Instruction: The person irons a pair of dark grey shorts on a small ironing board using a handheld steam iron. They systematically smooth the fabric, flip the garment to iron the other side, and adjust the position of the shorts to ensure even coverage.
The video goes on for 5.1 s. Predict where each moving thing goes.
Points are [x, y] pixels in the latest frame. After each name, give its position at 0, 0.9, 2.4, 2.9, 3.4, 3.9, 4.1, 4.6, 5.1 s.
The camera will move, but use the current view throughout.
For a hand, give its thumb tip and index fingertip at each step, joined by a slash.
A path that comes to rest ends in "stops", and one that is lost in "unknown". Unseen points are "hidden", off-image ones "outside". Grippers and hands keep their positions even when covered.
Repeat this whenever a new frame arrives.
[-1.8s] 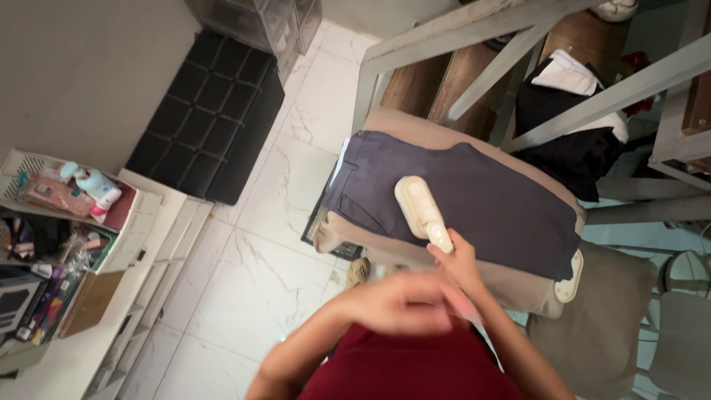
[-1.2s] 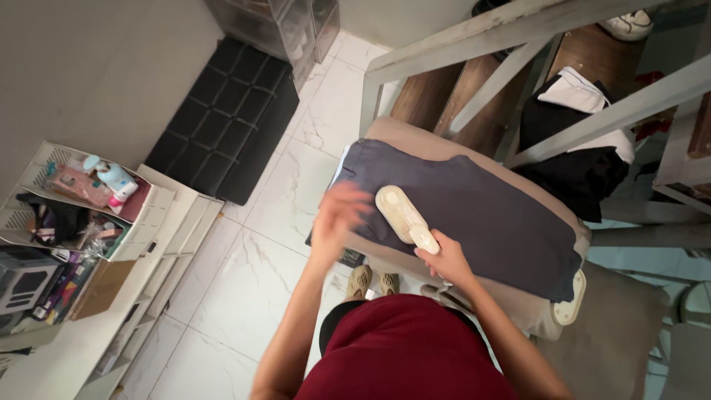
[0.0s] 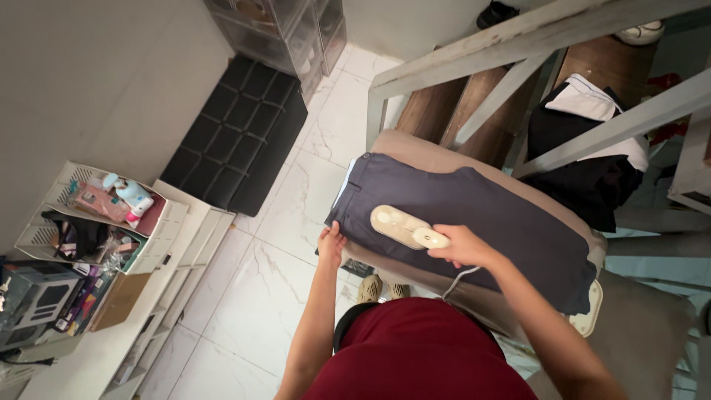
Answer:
cream handheld steam iron: [407, 228] [408, 203] [533, 222] [460, 264] [478, 245] [458, 253] [487, 243] [515, 248] [551, 273]
left hand: [334, 218]/[334, 223] [347, 221]/[346, 222] [430, 250]/[421, 221] [381, 248]/[362, 230] [346, 236]/[353, 235] [336, 245]/[343, 242] [365, 240]/[370, 245] [380, 243]/[377, 247] [493, 299]/[499, 276]
right hand: [426, 250]/[428, 243] [417, 232]/[422, 223] [519, 244]/[525, 252] [473, 298]/[478, 289] [478, 281]/[484, 278] [463, 290]/[470, 284] [481, 278]/[487, 274] [511, 278]/[515, 278] [548, 305]/[550, 307]

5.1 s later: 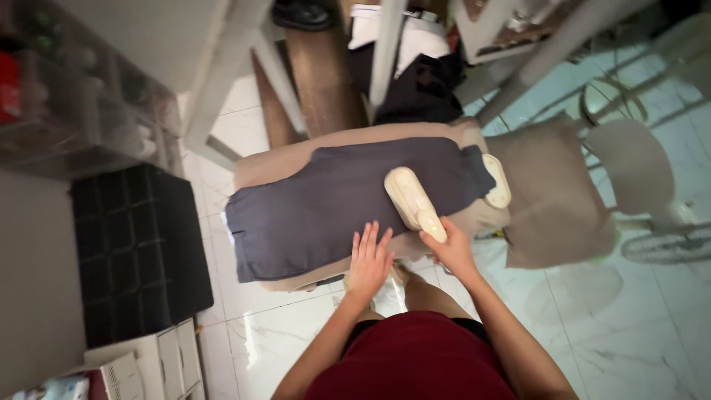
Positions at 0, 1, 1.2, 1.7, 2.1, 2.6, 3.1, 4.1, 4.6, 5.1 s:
cream handheld steam iron: [413, 203] [472, 175] [488, 164] [399, 177] [353, 182] [325, 174] [311, 173] [313, 218] [311, 199] [310, 176]
left hand: [390, 253]/[384, 231] [445, 236]/[427, 213] [447, 241]/[429, 217] [376, 240]/[354, 226] [344, 246]/[325, 231] [342, 250]/[311, 233] [340, 251]/[306, 236] [306, 258]/[315, 265] [313, 258]/[322, 263] [317, 259]/[325, 263]
right hand: [424, 232]/[429, 231] [483, 200]/[484, 198] [494, 188]/[496, 188] [415, 200]/[421, 195] [369, 204]/[375, 199] [340, 199]/[347, 196] [325, 195]/[333, 193] [334, 240]/[338, 235] [327, 224]/[335, 220] [317, 200]/[322, 194]

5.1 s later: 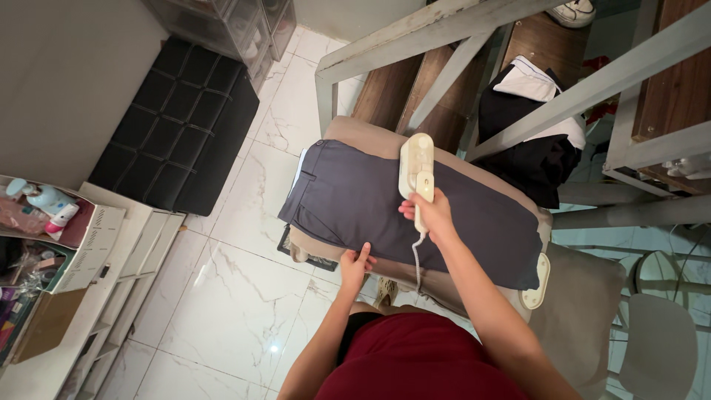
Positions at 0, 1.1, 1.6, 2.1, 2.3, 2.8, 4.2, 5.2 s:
cream handheld steam iron: [418, 173] [374, 215] [461, 242] [530, 265] [553, 284] [602, 325] [583, 284] [584, 291]
dark grey shorts: [402, 213] [402, 213] [402, 213] [402, 213] [402, 213] [402, 213] [456, 218] [443, 214]
left hand: [367, 244]/[369, 252] [328, 241]/[346, 257] [399, 243]/[403, 240] [472, 281]/[484, 269] [489, 286]/[498, 276] [478, 277]/[480, 285] [504, 265]/[496, 276] [392, 254]/[392, 254]
right hand: [412, 197]/[416, 195] [391, 252]/[390, 239] [455, 282]/[460, 275] [513, 296]/[514, 292] [537, 308]/[536, 303] [598, 340]/[584, 342] [565, 310]/[575, 308] [515, 303]/[553, 282]

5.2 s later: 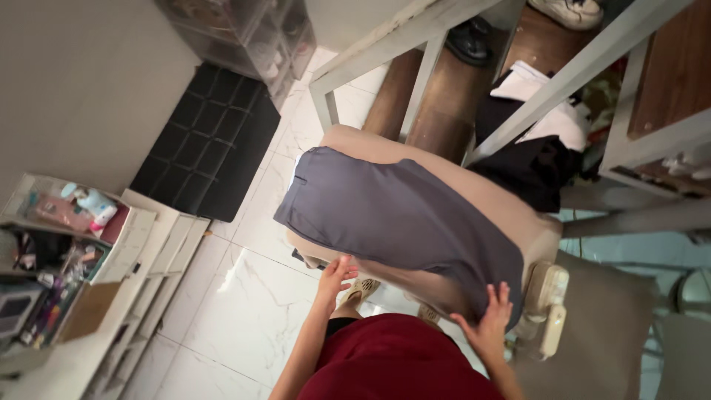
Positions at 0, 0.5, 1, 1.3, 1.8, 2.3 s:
dark grey shorts: [398, 217] [384, 213] [303, 234] [374, 218] [378, 208] [376, 209]
left hand: [344, 258]/[350, 259] [327, 235]/[334, 250] [281, 176]/[277, 202] [405, 202]/[403, 193] [330, 216]/[322, 218] [326, 218]/[343, 222]
right hand: [459, 304]/[495, 280] [484, 328]/[482, 291] [398, 340]/[387, 329] [407, 317]/[411, 302] [419, 241]/[432, 237] [410, 274]/[409, 273]

